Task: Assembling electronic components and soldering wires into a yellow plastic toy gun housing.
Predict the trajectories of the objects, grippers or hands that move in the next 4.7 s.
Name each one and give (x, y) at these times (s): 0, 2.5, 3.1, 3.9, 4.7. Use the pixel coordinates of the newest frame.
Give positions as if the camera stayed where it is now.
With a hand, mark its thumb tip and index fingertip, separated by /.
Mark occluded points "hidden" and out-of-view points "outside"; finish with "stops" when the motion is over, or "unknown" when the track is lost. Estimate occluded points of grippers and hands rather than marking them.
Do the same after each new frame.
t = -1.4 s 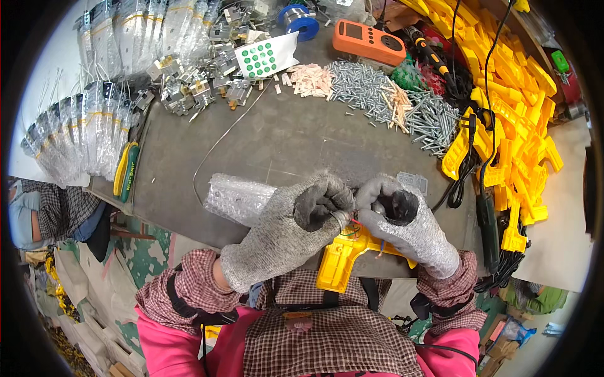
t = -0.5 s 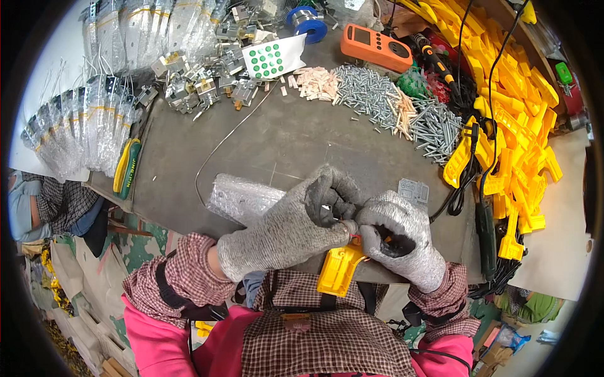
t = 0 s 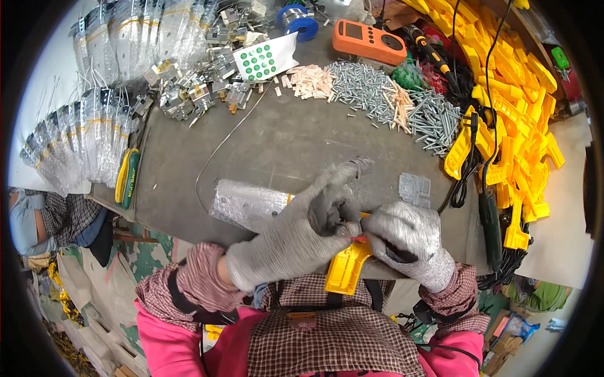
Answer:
yellow gun-shaped housing with bubble-wrapped metal plate: (354, 251) (361, 227) (361, 235) (369, 228) (369, 228)
left hand: (363, 236)/(358, 170) (349, 201)/(351, 187) (355, 211)/(349, 197) (349, 201)/(348, 210) (351, 208)/(340, 196)
right hand: (372, 238)/(368, 230) (400, 222)/(393, 203) (375, 207)/(366, 199) (372, 213)/(367, 200) (370, 212)/(370, 193)

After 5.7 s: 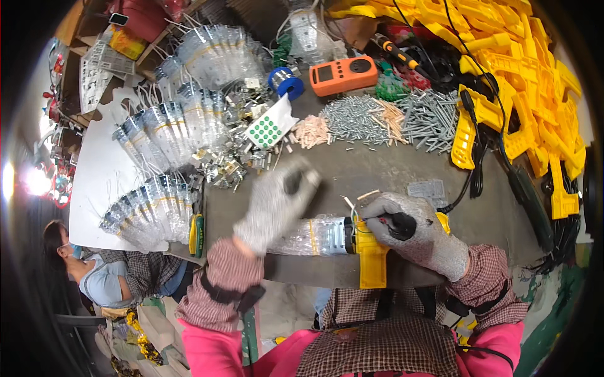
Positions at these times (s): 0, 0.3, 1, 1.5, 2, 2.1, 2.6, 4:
small pale insulating sleeve: hidden hidden (335, 217) (345, 217) (354, 218) (356, 218) (365, 219) hidden
white sheet of green round stickers: (270, 126) (288, 123) (270, 131) stops
left hand: (313, 184)/(312, 176) (289, 163)/(295, 150) (338, 226)/(329, 203) (348, 226)/(337, 200) (359, 224)/(362, 185) (360, 229)/(365, 193) (363, 229)/(363, 186) (319, 184)/(305, 172)
right hand: (370, 226)/(366, 217) (370, 219)/(365, 212) (370, 220)/(366, 213) (368, 224)/(365, 215) (382, 224)/(362, 182) (384, 225)/(361, 176) (386, 225)/(363, 173) (389, 208)/(383, 172)

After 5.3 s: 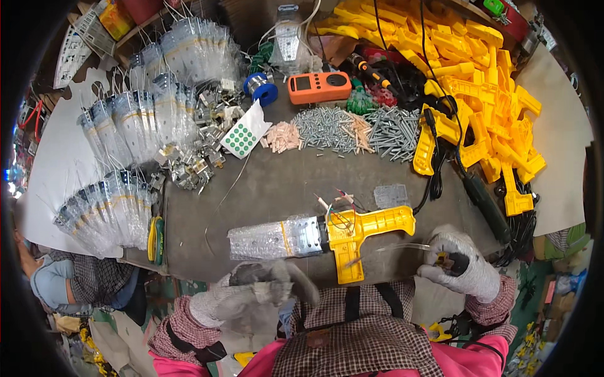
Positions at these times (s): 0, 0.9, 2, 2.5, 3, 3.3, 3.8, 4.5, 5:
small metal thermostat switch: (444, 261) (425, 288) (384, 285) (380, 287) (384, 290) (376, 291) (383, 274) (391, 253) (343, 272)
left hand: (264, 299)/(292, 288) (328, 278)/(327, 222) (292, 240)/(292, 229) (282, 247)/(292, 241) (283, 245)/(291, 242) (284, 243)/(292, 242) (290, 246)/(293, 238) (327, 275)/(336, 247) (344, 287)/(360, 237)
right hand: (417, 277)/(429, 264) (432, 255)/(419, 245) (392, 257)/(378, 247) (390, 261)/(375, 251) (391, 259)/(377, 250) (382, 267)/(369, 255) (355, 265)/(343, 236) (383, 269)/(398, 235) (358, 281)/(348, 263)

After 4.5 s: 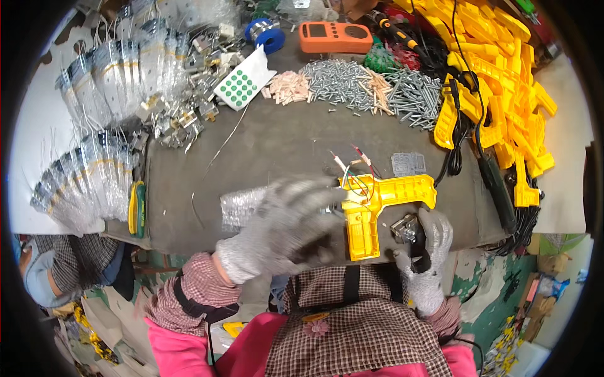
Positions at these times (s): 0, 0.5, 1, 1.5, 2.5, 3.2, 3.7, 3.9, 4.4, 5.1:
black and orange soldering iron: hidden hidden hidden hidden (459, 171) (434, 188) (435, 190) (437, 187) (423, 179) (442, 172)
small metal thermostat switch: (405, 229) (353, 250) (362, 249) (363, 242) stops
white sheet of green round stickers: (243, 83) (243, 83) (243, 83) (243, 83) (271, 92) stops
left hand: (331, 252)/(346, 220) (349, 265)/(373, 209) (361, 263)/(381, 215) (253, 226)/(270, 201) (325, 188)/(337, 160) (326, 194)/(339, 156) (330, 198)/(342, 157) (325, 192)/(331, 149) (316, 182)/(317, 136) (333, 176)/(340, 134)
right hand: (392, 246)/(413, 209) (365, 259)/(357, 239) (370, 258)/(367, 241) (384, 252)/(385, 216) (495, 178)/(483, 165) (472, 197)/(464, 182) (473, 201)/(467, 185) (472, 199)/(468, 184) (462, 195)/(458, 173) (484, 187)/(472, 169)

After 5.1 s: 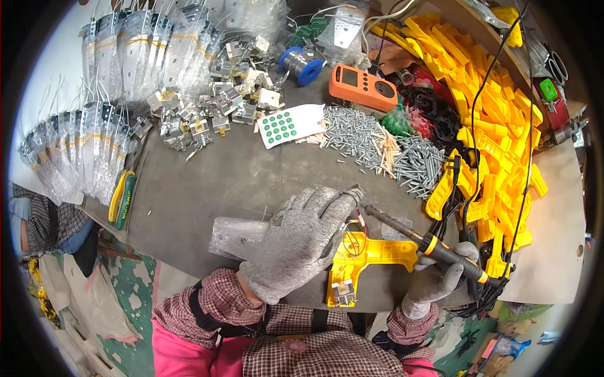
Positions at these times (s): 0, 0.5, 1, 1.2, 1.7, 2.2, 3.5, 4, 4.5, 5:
black and orange soldering iron: (428, 244) (420, 245) (422, 253) (414, 255) (413, 250) (411, 252) (410, 254) (408, 254) (407, 256) (417, 261)
white sheet of green round stickers: (290, 125) (290, 125) (292, 136) stops
left hand: (332, 228)/(351, 193) (336, 229)/(350, 194) (306, 283)/(333, 274) (306, 288)/(335, 274) (323, 288)/(350, 266) (327, 220)/(327, 208) (319, 278)/(346, 263) (322, 281)/(347, 264) (325, 287)/(352, 268) (332, 282)/(358, 264)
right hand: (463, 265)/(456, 245) (455, 262)/(448, 244) (463, 235)/(445, 234) (455, 234)/(438, 236) (452, 230)/(435, 228) (448, 232)/(435, 231) (444, 236)/(432, 234) (443, 234)/(430, 234) (442, 237)/(430, 235) (455, 242)/(441, 239)

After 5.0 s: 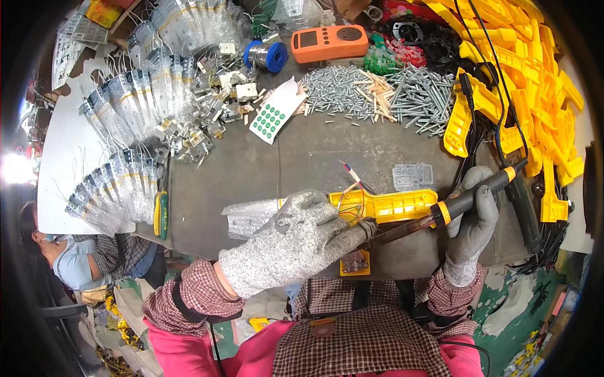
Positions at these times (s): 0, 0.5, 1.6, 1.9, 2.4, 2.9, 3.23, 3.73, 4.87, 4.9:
black and orange soldering iron: (441, 214) (432, 215) (433, 214) (434, 214) (433, 214) (434, 213) (437, 210) (433, 209) (428, 208) (428, 209)
left hand: (337, 250)/(364, 226) (336, 253)/(365, 227) (339, 256)/(369, 226) (337, 262)/(366, 228) (331, 254)/(362, 230) (290, 242)/(301, 233) (308, 265)/(324, 251) (314, 252)/(332, 242) (363, 184)/(363, 168) (369, 184)/(371, 172)
right hand: (483, 181)/(467, 181) (475, 183)/(459, 184) (475, 184)/(459, 181) (474, 186)/(459, 181) (473, 184)/(459, 181) (475, 180)/(459, 178) (477, 179)/(460, 176) (474, 178)/(458, 174) (466, 178)/(454, 175) (465, 178)/(453, 175)

